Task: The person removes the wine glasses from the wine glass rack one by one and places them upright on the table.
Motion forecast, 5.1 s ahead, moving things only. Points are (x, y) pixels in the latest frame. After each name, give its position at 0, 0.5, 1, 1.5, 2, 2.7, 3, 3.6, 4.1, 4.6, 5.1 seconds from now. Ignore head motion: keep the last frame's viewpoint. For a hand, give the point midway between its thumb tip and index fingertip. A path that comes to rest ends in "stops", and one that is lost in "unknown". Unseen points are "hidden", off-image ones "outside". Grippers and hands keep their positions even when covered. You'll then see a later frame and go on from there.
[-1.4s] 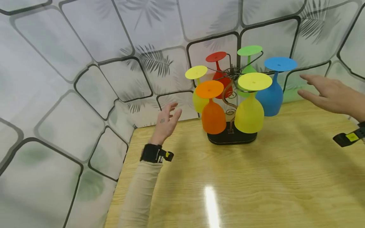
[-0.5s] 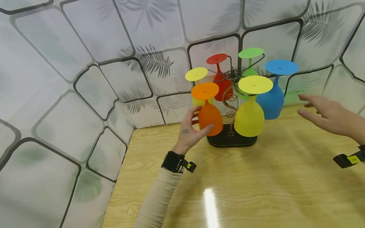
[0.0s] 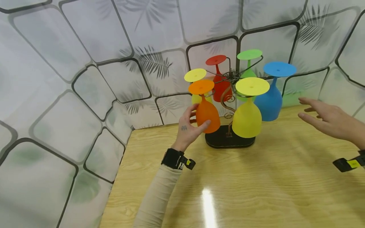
orange plastic wine glass: (206, 111) (214, 110) (218, 112) (216, 117) (212, 119) (206, 125) (205, 129) (209, 141) (214, 150) (217, 153) (218, 156)
left hand: (205, 112) (212, 112) (216, 114) (213, 119) (209, 122) (204, 127) (203, 132) (206, 142) (210, 151) (212, 152) (208, 151)
right hand: (297, 106) (298, 109) (306, 110) (296, 108) (288, 111) (266, 131) (257, 137) (230, 149) (223, 158) (220, 157) (219, 158)

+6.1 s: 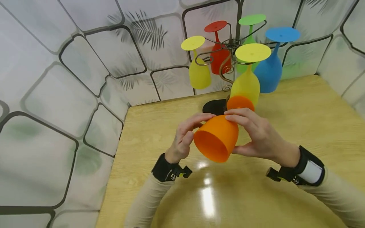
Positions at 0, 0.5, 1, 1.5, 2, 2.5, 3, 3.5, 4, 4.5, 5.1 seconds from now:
orange plastic wine glass: (222, 131) (225, 129) (227, 123) (223, 121) (220, 124) stops
left hand: (203, 124) (214, 130) (219, 123) (217, 117) (214, 119) (214, 119) (213, 119) (209, 117) (192, 100) (196, 71) (201, 67)
right hand: (226, 134) (232, 128) (227, 124) (224, 125) (221, 125) (220, 126) (219, 126) (222, 125) (241, 123) (233, 129) (233, 127)

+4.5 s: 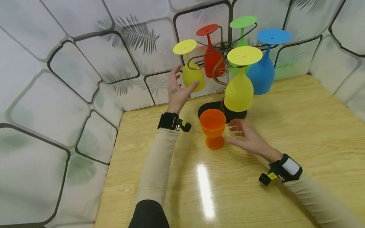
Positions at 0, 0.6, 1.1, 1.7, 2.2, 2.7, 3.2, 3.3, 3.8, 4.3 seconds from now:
yellow plastic wine glass: (192, 71) (193, 70) (195, 67) (201, 68) (200, 71) (195, 74) (188, 78) (186, 79) (183, 90) (182, 96)
left hand: (189, 74) (194, 70) (196, 68) (203, 69) (202, 72) (195, 76) (189, 79) (187, 81) (184, 91) (182, 96)

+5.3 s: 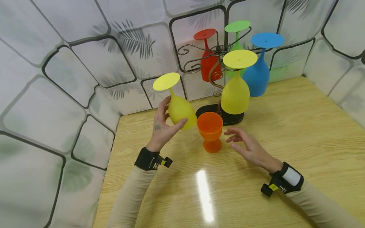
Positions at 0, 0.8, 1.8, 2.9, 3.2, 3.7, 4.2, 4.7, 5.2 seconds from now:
yellow plastic wine glass: (179, 106) (189, 111) (208, 117) (217, 121) (221, 122) (231, 122) (235, 123) (235, 124) (239, 125)
left hand: (179, 108) (189, 111) (200, 116) (211, 120) (213, 120) (209, 118) (214, 124) (218, 122) (228, 124)
right hand: (228, 136) (222, 146) (219, 132) (218, 131) (220, 131) (229, 128) (237, 126) (239, 126) (242, 127)

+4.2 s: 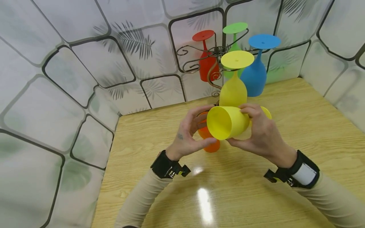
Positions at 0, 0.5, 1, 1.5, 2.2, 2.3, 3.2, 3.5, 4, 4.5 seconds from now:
yellow plastic wine glass: (233, 122) (232, 123) (236, 124) (237, 126) (234, 131) (234, 131) (235, 134) stops
left hand: (212, 123) (216, 122) (226, 123) (230, 124) (230, 126) (229, 126) (232, 129) (232, 131) (215, 110) (197, 83)
right hand: (235, 125) (237, 125) (239, 126) (239, 128) (237, 132) stops

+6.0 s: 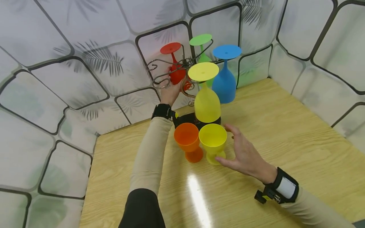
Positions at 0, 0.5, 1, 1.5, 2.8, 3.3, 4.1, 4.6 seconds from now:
red plastic wine glass: (177, 70) (178, 67) (180, 68) (178, 71) (165, 84) (160, 91) (156, 101) (156, 110)
left hand: (178, 71) (178, 69) (182, 71) (179, 72) (164, 85) (160, 92) (156, 103) (157, 111)
right hand: (220, 142) (220, 143) (220, 144) (217, 144) (218, 145) (222, 139) (223, 134) (220, 135)

